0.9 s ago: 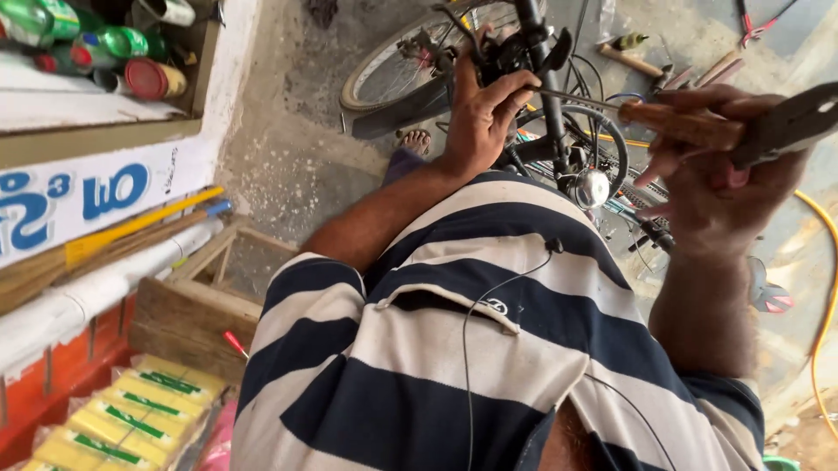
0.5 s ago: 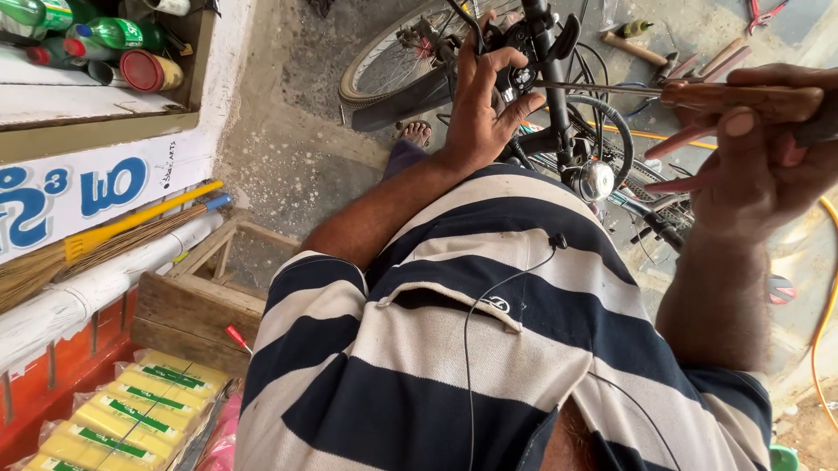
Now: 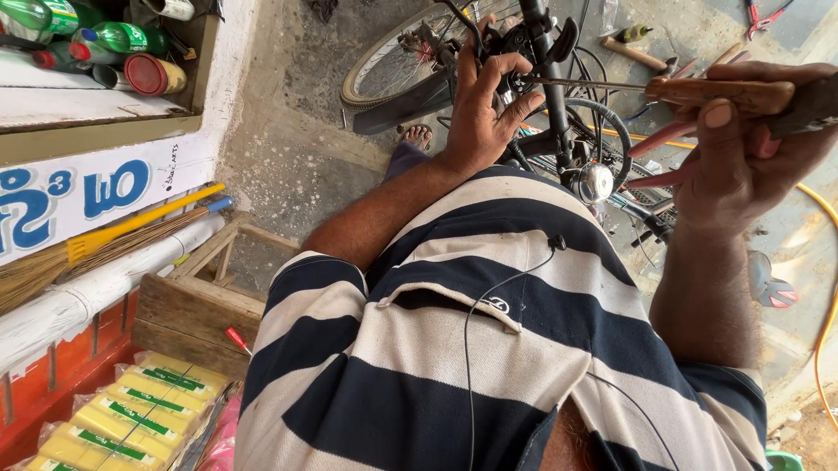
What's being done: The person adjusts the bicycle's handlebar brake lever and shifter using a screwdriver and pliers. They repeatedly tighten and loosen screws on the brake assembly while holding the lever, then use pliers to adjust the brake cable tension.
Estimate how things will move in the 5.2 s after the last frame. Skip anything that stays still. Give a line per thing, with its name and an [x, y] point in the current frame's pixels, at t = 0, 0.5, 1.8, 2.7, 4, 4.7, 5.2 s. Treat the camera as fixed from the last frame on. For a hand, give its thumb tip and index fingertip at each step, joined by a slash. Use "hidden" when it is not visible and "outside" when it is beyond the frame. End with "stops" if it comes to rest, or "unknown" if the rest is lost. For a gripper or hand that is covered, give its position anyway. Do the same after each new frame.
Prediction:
wooden-handled screwdriver: [670, 89] [669, 93] [632, 16] [679, 7] outside outside hidden
red-handled pliers: [766, 131] [784, 114] outside outside outside outside hidden
black and teal bicycle with silver bell: [583, 170] [597, 165] [690, 193] [693, 186] [683, 182] [711, 168] [806, 168]
left hand: [541, 98]/[528, 68] [541, 93]/[536, 73] [522, 48]/[527, 27] [536, 49]/[522, 21] [527, 22]/outside [543, 15]/outside [519, 2]/outside
right hand: [717, 103]/[759, 81] [720, 127]/[745, 99] [746, 19]/outside [727, 15]/outside outside outside unknown

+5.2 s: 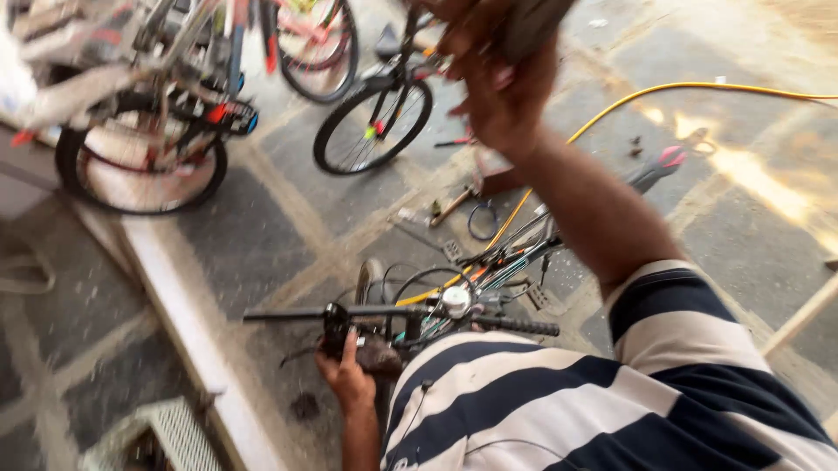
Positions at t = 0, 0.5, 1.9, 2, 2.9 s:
wooden-handled screwdriver: [439, 10] hidden [400, 310] [397, 304] [416, 292]
red-handled pliers: [517, 46] [515, 294] [447, 285] [445, 273] [465, 263]
black and teal bicycle with silver bell: [478, 288] [432, 338] [438, 333] [441, 331] [453, 332]
left hand: [352, 339]/[331, 329] [342, 344]/[347, 334] [356, 377]/[332, 353] [353, 374]/[337, 349] [332, 369]/[334, 366]
right hand: [480, 44]/[512, 8] [506, 276]/[504, 265] [434, 299]/[426, 281] [434, 291]/[426, 274] [452, 279]/[446, 258]

